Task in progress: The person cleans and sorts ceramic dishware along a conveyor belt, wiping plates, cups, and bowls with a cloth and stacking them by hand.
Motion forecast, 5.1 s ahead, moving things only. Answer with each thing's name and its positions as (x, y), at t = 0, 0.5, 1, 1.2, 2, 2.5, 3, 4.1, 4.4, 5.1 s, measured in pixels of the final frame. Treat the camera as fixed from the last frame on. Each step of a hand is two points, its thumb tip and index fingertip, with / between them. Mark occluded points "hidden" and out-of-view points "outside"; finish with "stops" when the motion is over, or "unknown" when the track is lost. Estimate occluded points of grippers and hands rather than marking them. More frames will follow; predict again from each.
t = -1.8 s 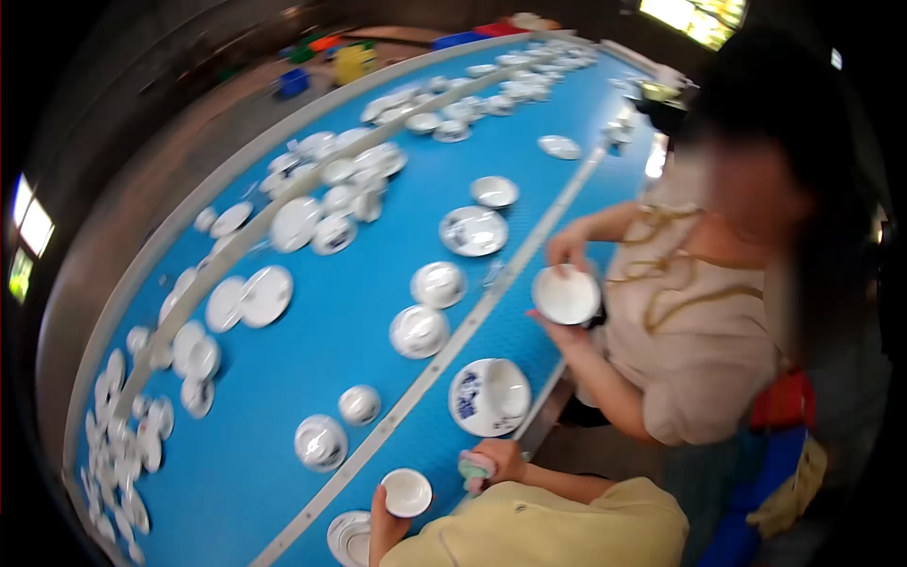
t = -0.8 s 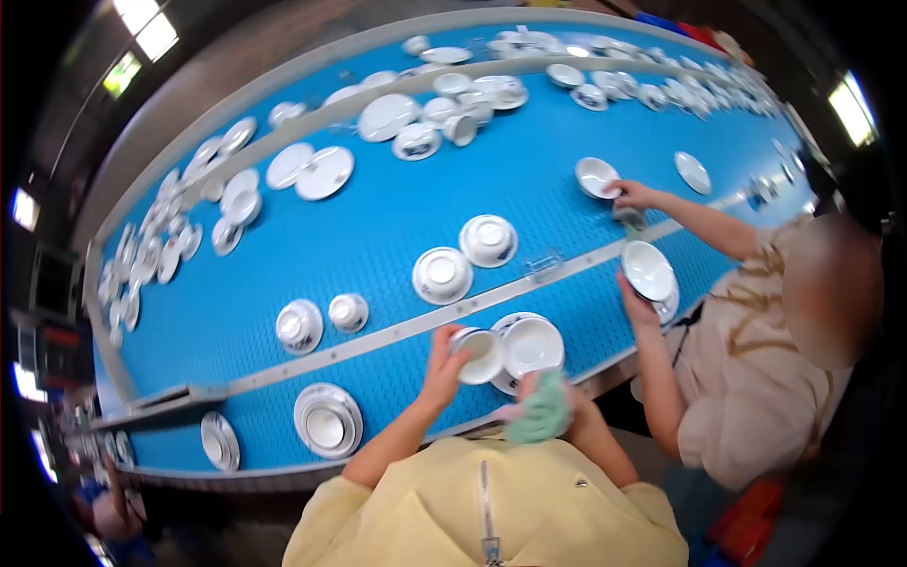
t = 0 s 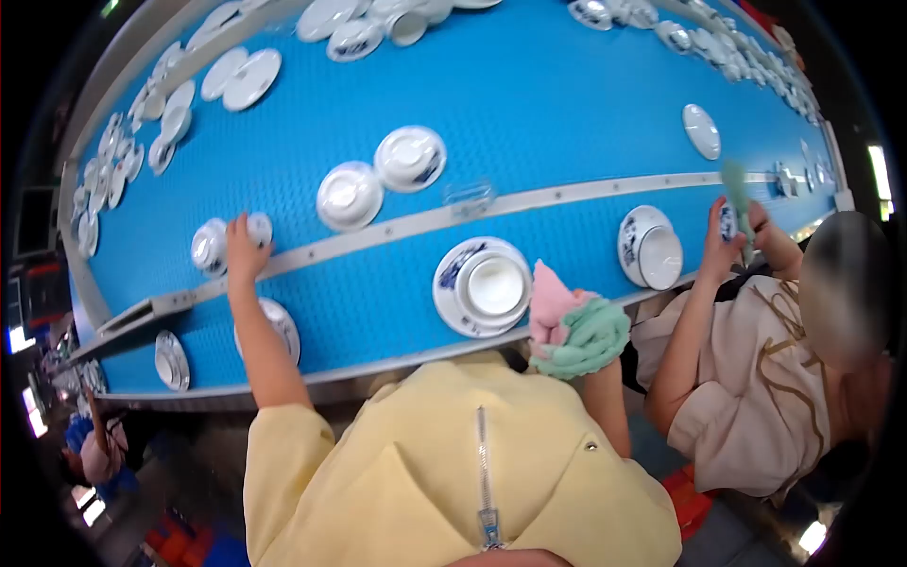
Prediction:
green and pink cloth: (575, 329) (597, 308) (627, 269) (654, 242) (701, 261) (727, 247) (765, 238) (744, 232) (787, 217) (774, 238)
small blue-patterned white cup: (256, 231) (401, 208) (438, 123) (450, 142) (611, 233) (622, 238) (638, 255) stops
small blue-patterned white cup: hidden hidden hidden hidden hidden hidden hidden (673, 125) (756, 186) (783, 211)
left hand: (268, 241)/(243, 213) (432, 227)/(398, 160) (461, 126)/(448, 92) (470, 121)/(479, 111) (715, 214)/(700, 192) (727, 216)/(718, 201) (535, 193)/(521, 154) (672, 119)/(669, 109) (762, 188)/(749, 177) (794, 217)/(789, 191)
right hand: (548, 330)/(562, 317) (566, 311)/(574, 288) (616, 273)/(608, 246) (642, 241)/(635, 223) (693, 211)/(684, 203) (727, 247)/(732, 219) (776, 226)/(758, 212) (745, 232)/(749, 227) (784, 220)/(789, 204) (775, 213)/(767, 205)

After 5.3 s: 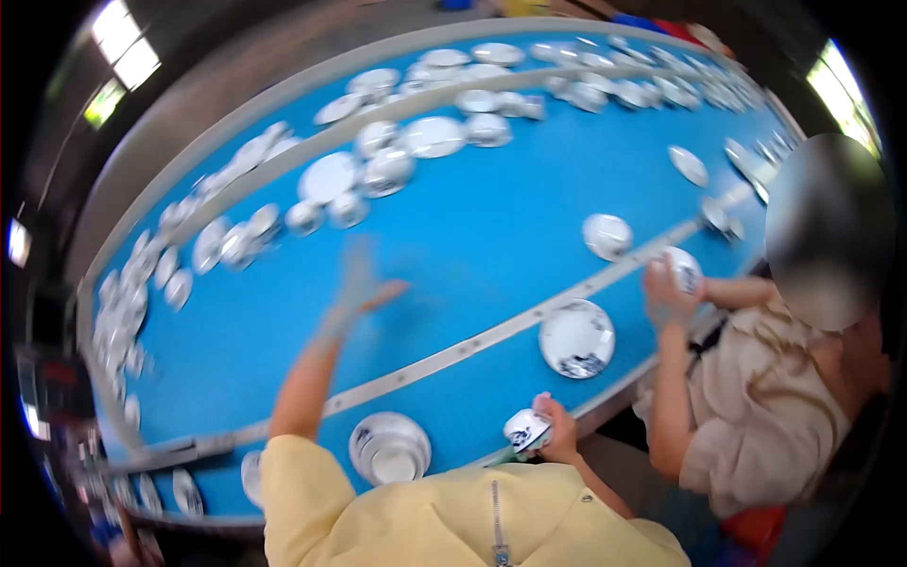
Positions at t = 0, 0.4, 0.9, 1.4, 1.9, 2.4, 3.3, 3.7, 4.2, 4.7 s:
green and pink cloth: (527, 451) (555, 426) (620, 400) (666, 369) (690, 340) (711, 318) (752, 263) (763, 232) (781, 213) (768, 201)
small blue-patterned white cup: (527, 430) (540, 421) (565, 390) (600, 362) (626, 344) (643, 328) (695, 284) (701, 263) (712, 258) (712, 258)
small blue-patterned white cup: (347, 210) (344, 216) (447, 328) (505, 372) (505, 372) (505, 372) (496, 241) (536, 268) (627, 239) (684, 252)
left hand: (405, 285)/(374, 236) (366, 213)/(353, 200) (498, 336)/(494, 304) (762, 427)/(763, 417) (800, 360)/(800, 357) (713, 292)/(710, 264) (621, 210)/(612, 192) (663, 228)/(657, 209) (721, 184)/(729, 187) (777, 192)/(765, 186)
right hand: (525, 426)/(539, 401) (557, 403)/(582, 384) (612, 393)/(635, 357) (664, 354)/(681, 320) (687, 325)/(699, 297) (709, 302)/(717, 281) (748, 248)/(753, 235) (764, 230)/(765, 217) (780, 203)/(775, 199) (764, 196)/(759, 195)

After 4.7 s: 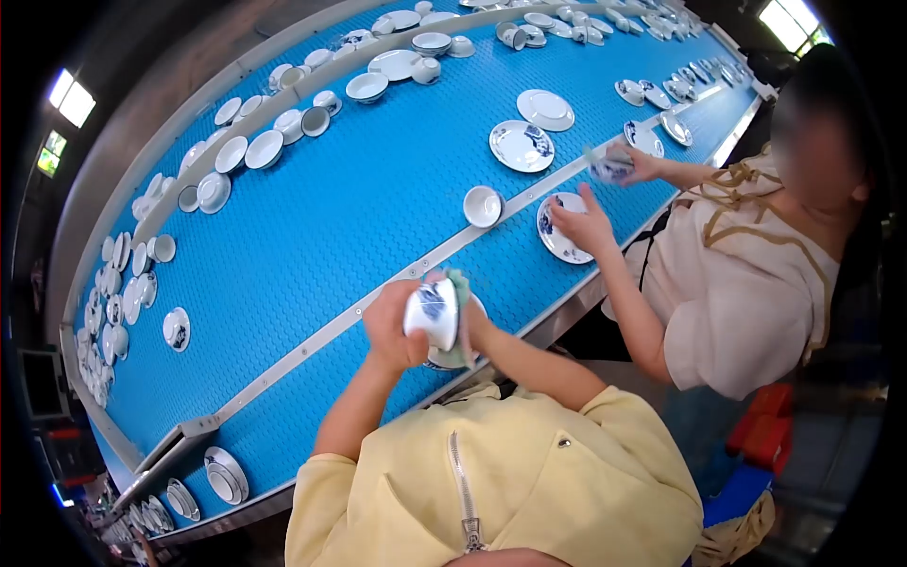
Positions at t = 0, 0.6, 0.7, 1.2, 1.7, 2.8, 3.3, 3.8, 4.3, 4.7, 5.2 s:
green and pink cloth: (458, 301) (563, 306) (569, 299) (598, 262) (662, 185) (680, 154) (695, 180) (706, 140) (682, 133) stops
small blue-patterned white cup: (432, 313) (518, 331) (521, 325) (537, 301) (608, 215) (654, 170) (654, 170) (654, 170) (654, 170) (654, 170) hidden
small blue-patterned white cup: (483, 207) (517, 201) (521, 194) (507, 241) (608, 205) (646, 120) (685, 152) (697, 137) (688, 128) stops
small blue-patterned white cup: hidden hidden hidden hidden hidden hidden hidden (574, 40) (574, 40) (574, 40) (555, 32)
left hand: (421, 316)/(418, 282) (519, 217)/(511, 186) (532, 215)/(529, 190) (479, 230)/(496, 226) (577, 187)/(585, 188) (646, 116)/(627, 109) (699, 160)/(693, 134) (680, 132)/(671, 121) (676, 158)/(667, 154) (626, 92)/(610, 81) (552, 33)/(559, 24)
right hand: (429, 300)/(422, 293) (548, 292)/(552, 290) (554, 283)/(558, 281) (589, 249)/(591, 244) (660, 180)/(663, 173) (672, 154)/(660, 150) (678, 153)/(669, 150) (701, 131)/(698, 127) (679, 127)/(677, 126) (678, 135)/(674, 127) (678, 135)/(675, 131)

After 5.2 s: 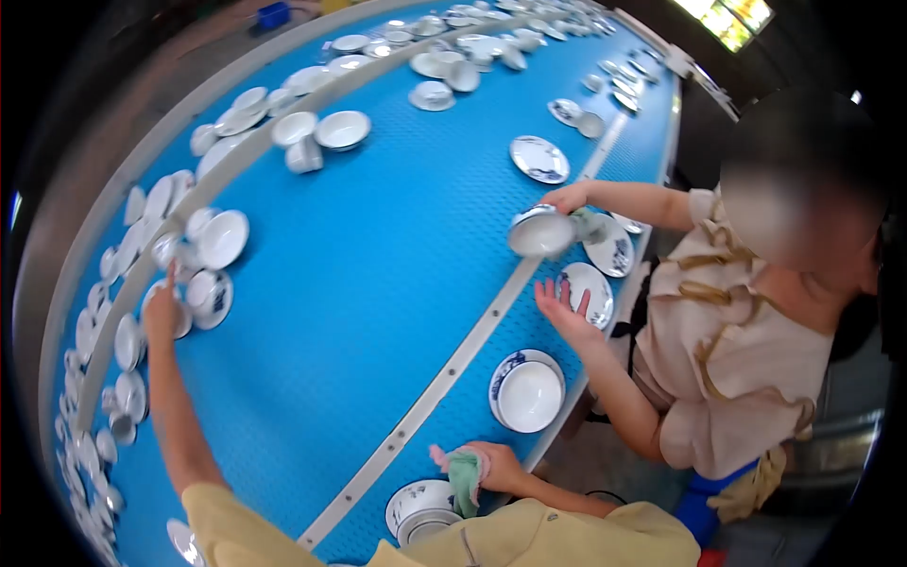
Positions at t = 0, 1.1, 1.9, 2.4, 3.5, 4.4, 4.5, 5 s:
green and pink cloth: (463, 475) (467, 463) (476, 510) (483, 518) (553, 445) (602, 375) (603, 420) (638, 301)
small blue-patterned white cup: (164, 306) (418, 427) (436, 441) (424, 442) stops
small blue-patterned white cup: hidden hidden (401, 546) (347, 486) (519, 409) (542, 372) (544, 369) (552, 354)
small blue-patterned white cup: (590, 125) (590, 125) (590, 125) (590, 125) (334, 317) (549, 362) (569, 343) (618, 285)
left hand: (168, 303)/(172, 262) (459, 488)/(434, 457) (435, 555)/(405, 524) (344, 509)/(333, 484) (340, 384)/(322, 377) (579, 393)/(561, 365) (619, 398)/(595, 348) (360, 175)/(326, 140)
right hand: (462, 471)/(460, 451) (447, 429)/(431, 432) (442, 505)/(434, 481) (471, 512)/(458, 478) (546, 440)/(553, 418) (565, 389)/(566, 381) (568, 389)/(563, 375) (645, 273)/(649, 270)

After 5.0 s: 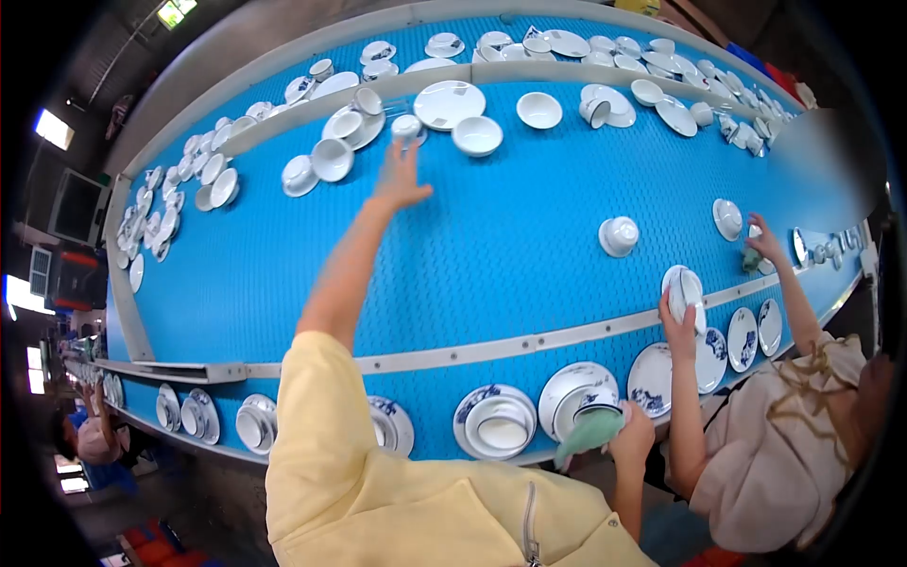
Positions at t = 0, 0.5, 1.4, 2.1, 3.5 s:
green and pink cloth: (591, 431) (642, 394) (713, 398) (786, 324) (802, 334)
small blue-patterned white cup: (407, 130) (426, 198) (724, 354) (737, 357) hidden
small blue-patterned white cup: (618, 235) (618, 235) (618, 235) (715, 266) (809, 286)
left hand: (429, 186)/(417, 143) (424, 208)/(427, 184) (732, 351)/(736, 313) (686, 235)/(696, 248) (795, 287)/(789, 279)
right hand: (613, 411)/(621, 410) (671, 382)/(655, 373) (713, 364)/(706, 341) (802, 313)/(787, 295) (800, 332)/(796, 330)

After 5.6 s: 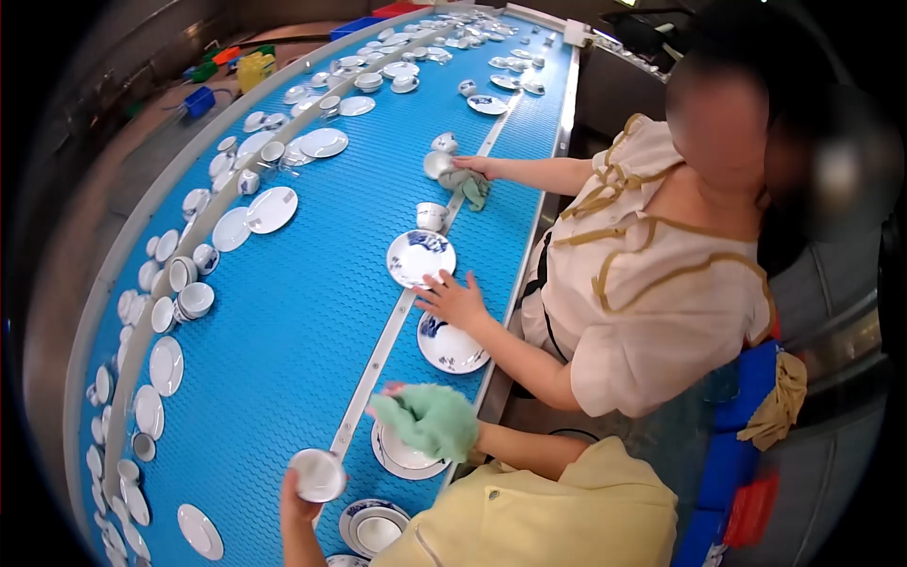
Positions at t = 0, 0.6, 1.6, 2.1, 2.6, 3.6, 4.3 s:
green and pink cloth: (425, 420) (498, 384) (496, 258) (454, 226) (471, 216) (530, 161) (531, 113)
small blue-patterned white cup: (317, 475) (436, 362) (443, 400) stops
small blue-patterned white cup: (445, 143) (445, 143) (445, 143) (368, 138) (446, 179) (509, 190) (509, 136)
small blue-patterned white cup: (431, 217) (431, 217) (431, 217) (449, 192) (462, 175) (517, 143) (523, 124)
left hand: (287, 467)/(320, 454) (473, 360)/(425, 336) (373, 196)/(336, 177) (346, 202)/(335, 200) (448, 207)/(438, 206) (512, 183)/(484, 170) (494, 131)/(493, 139)
right hand: (385, 430)/(373, 417) (460, 370)/(451, 377) (480, 251)/(474, 252) (440, 205)/(432, 200) (464, 206)/(451, 200) (522, 158)/(513, 155) (529, 110)/(513, 107)

